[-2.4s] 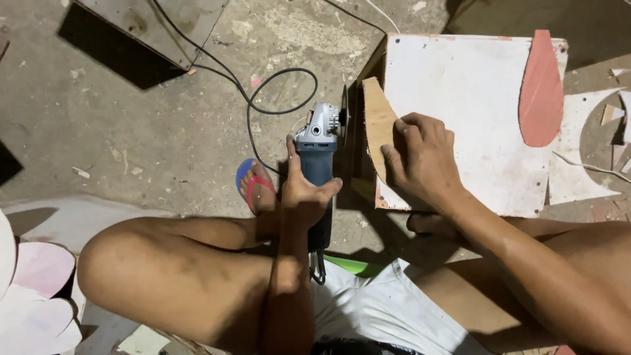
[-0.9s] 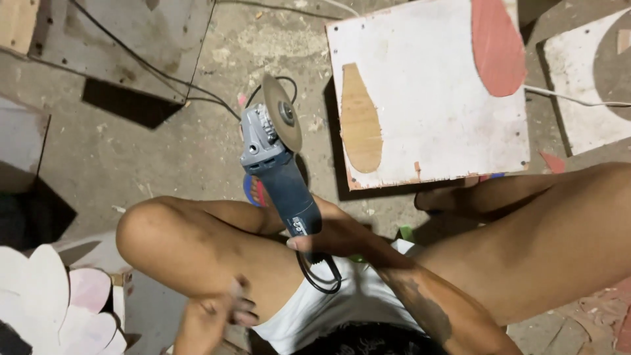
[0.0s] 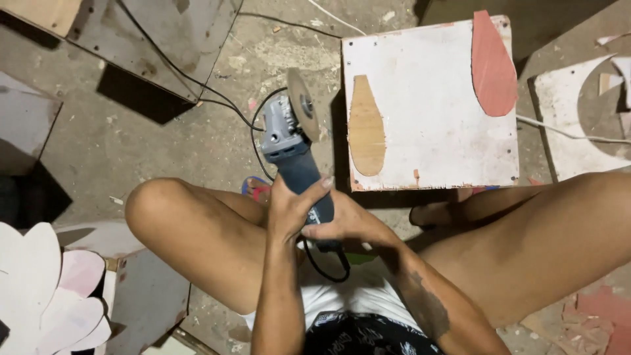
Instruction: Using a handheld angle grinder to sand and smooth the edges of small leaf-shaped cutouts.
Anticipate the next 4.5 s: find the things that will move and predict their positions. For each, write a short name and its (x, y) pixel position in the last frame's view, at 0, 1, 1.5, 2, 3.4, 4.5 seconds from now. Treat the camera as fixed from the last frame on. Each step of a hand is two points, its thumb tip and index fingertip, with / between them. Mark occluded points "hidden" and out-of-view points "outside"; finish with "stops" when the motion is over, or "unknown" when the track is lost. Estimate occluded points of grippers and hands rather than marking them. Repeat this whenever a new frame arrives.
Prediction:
blue corded angle grinder: (298, 170) (302, 155) (315, 144) (307, 135) (304, 138) (302, 158)
leaf-shaped plywood cutout, tan on one side and red on the other: (366, 127) (350, 119) (351, 120) (346, 120) stops
left hand: (331, 178)/(309, 167) (317, 165)/(294, 149) (329, 154)/(307, 128) (319, 149)/(289, 118) (319, 152)/(285, 120) (318, 171)/(282, 139)
right hand: (296, 238)/(300, 207) (350, 126)/(348, 97) (353, 127)/(350, 99) (352, 128)/(345, 99) (347, 127)/(342, 96) (345, 126)/(345, 94)

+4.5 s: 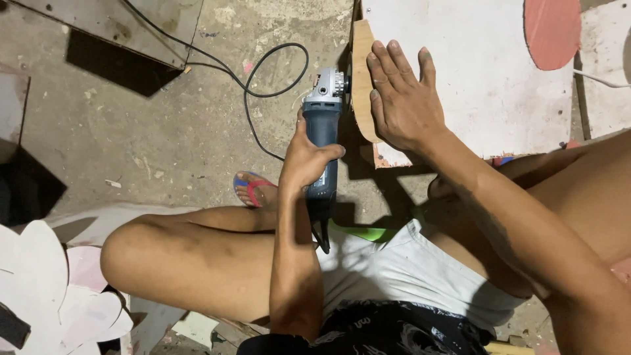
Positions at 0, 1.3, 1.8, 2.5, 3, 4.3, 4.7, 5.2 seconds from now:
blue corded angle grinder: (321, 133) (319, 158) (304, 165) (314, 152) (310, 155) (311, 138) (308, 127) (316, 134)
leaf-shaped plywood cutout, tan on one side and red on the other: (369, 83) (368, 78) (377, 71) (374, 75) (378, 74) (374, 98) (372, 98) (370, 95)
left hand: (342, 149)/(295, 111) (339, 171)/(301, 141) (323, 175)/(291, 139) (331, 167)/(310, 131) (329, 168)/(304, 140) (328, 153)/(308, 117) (327, 143)/(304, 102) (337, 150)/(306, 114)
right hand: (372, 93)/(370, 53) (368, 85)/(380, 45) (380, 75)/(408, 9) (378, 94)/(374, 38) (371, 94)/(388, 38) (378, 103)/(373, 63) (377, 102)/(363, 64) (373, 100)/(367, 63)

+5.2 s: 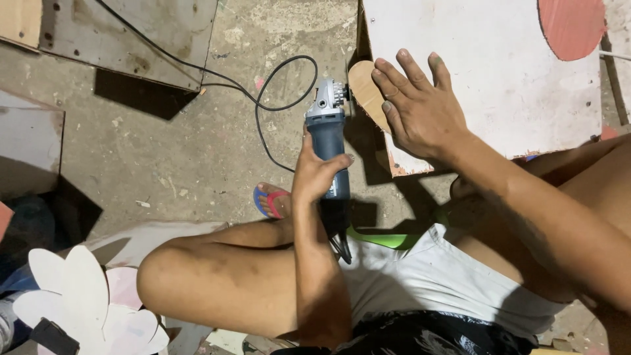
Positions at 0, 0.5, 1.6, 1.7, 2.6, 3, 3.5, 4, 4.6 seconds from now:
blue corded angle grinder: (328, 144) (306, 123) (329, 140) (329, 142) (328, 138) (330, 130) (330, 136) (329, 145) (332, 157)
left hand: (350, 159)/(317, 124) (322, 147)/(295, 96) (345, 157)/(308, 123) (347, 157)/(310, 126) (342, 154)/(310, 121) (351, 145)/(307, 105) (352, 152)/(306, 112) (351, 161)/(306, 121) (355, 169)/(314, 136)
right hand: (382, 106)/(373, 70) (383, 109)/(367, 73) (375, 101)/(375, 70) (375, 101)/(375, 70) (379, 88)/(376, 56) (382, 117)/(374, 58) (381, 120)/(376, 56) (377, 122)/(378, 55) (376, 124)/(381, 55)

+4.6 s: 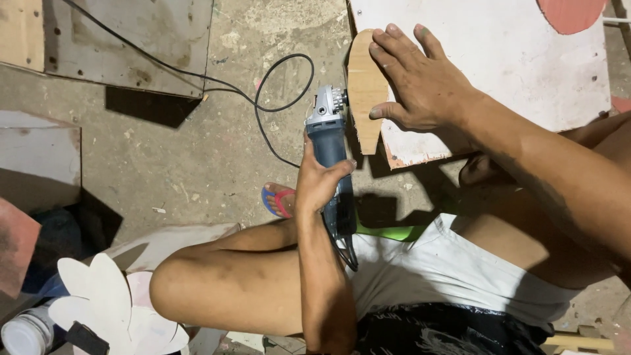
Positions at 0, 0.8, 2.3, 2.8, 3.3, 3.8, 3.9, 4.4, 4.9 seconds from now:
blue corded angle grinder: (330, 151) (327, 170) (326, 163) (325, 178) (309, 189) (325, 171) (325, 170) (303, 154) (302, 160)
leaf-shaped plywood cutout, tan on one side and red on the other: (367, 89) (367, 83) (365, 75) (366, 73) (367, 77) (380, 73) (381, 73) (390, 83) (403, 56)
left hand: (353, 161)/(312, 131) (350, 179)/(307, 149) (352, 174)/(301, 140) (349, 187)/(301, 150) (330, 195)/(304, 166) (346, 177)/(324, 157) (348, 178)/(319, 152) (322, 159)/(299, 137) (323, 167)/(268, 144)
right hand: (370, 114)/(372, 44) (372, 98)/(372, 37) (369, 91)/(378, 36) (367, 90)/(382, 39) (371, 89)/(365, 33) (376, 90)/(392, 48) (377, 91)/(394, 50) (401, 102)/(384, 59) (411, 101)/(418, 86)

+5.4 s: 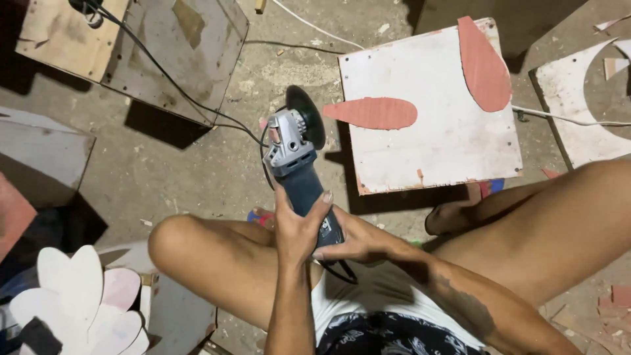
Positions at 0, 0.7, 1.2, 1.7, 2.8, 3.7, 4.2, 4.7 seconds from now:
blue corded angle grinder: (302, 181) (322, 166) (336, 159) (337, 165) (304, 155) (306, 159) (313, 158) (303, 153)
leaf-shaped plywood cutout, tan on one side and red on the other: (373, 112) (373, 112) (373, 112) (375, 113) (361, 117) (352, 119) stops
left hand: (333, 193)/(305, 178) (352, 192)/(332, 186) (367, 188)/(345, 167) (356, 192)/(329, 173) (320, 180)/(298, 165) (322, 180)/(300, 165) (330, 185)/(305, 173) (318, 181)/(299, 161)
right hand: (311, 253)/(312, 218) (319, 215)/(322, 190) (369, 231)/(367, 198) (404, 126)/(408, 118) (387, 132)/(385, 113) (378, 132)/(375, 125) (385, 129)/(383, 127) (384, 130)/(384, 128)

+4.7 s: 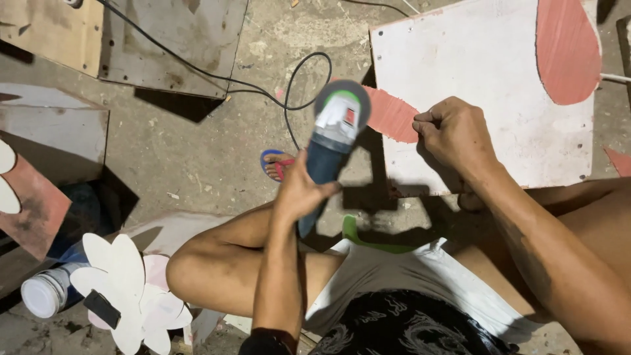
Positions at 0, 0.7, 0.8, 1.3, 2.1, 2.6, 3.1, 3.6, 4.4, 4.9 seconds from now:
blue corded angle grinder: (327, 155) (312, 162) (325, 166) (344, 150) (315, 183) (332, 175) (336, 186) (330, 235) (328, 248) (293, 221)
leaf-shaped plywood cutout, tan on one side and red on the other: (382, 111) (384, 109) (388, 104) (394, 111) (396, 132) (403, 123) (407, 116) (404, 122) (407, 126) (400, 138)
left hand: (344, 188)/(323, 162) (339, 190)/(311, 169) (344, 196)/(318, 172) (354, 187)/(335, 155) (333, 211)/(315, 178) (336, 210)/(329, 180) (339, 222)/(337, 185) (336, 270)/(332, 223) (333, 285)/(327, 243) (311, 247)/(291, 224)
right hand: (422, 125)/(422, 121) (405, 133)/(425, 120) (409, 130)/(424, 121) (414, 115)/(420, 116) (407, 82)/(414, 66) (406, 101)/(410, 91) (406, 100)/(412, 93) (409, 98)/(413, 97) (412, 99)/(413, 93) (396, 163)/(411, 118)

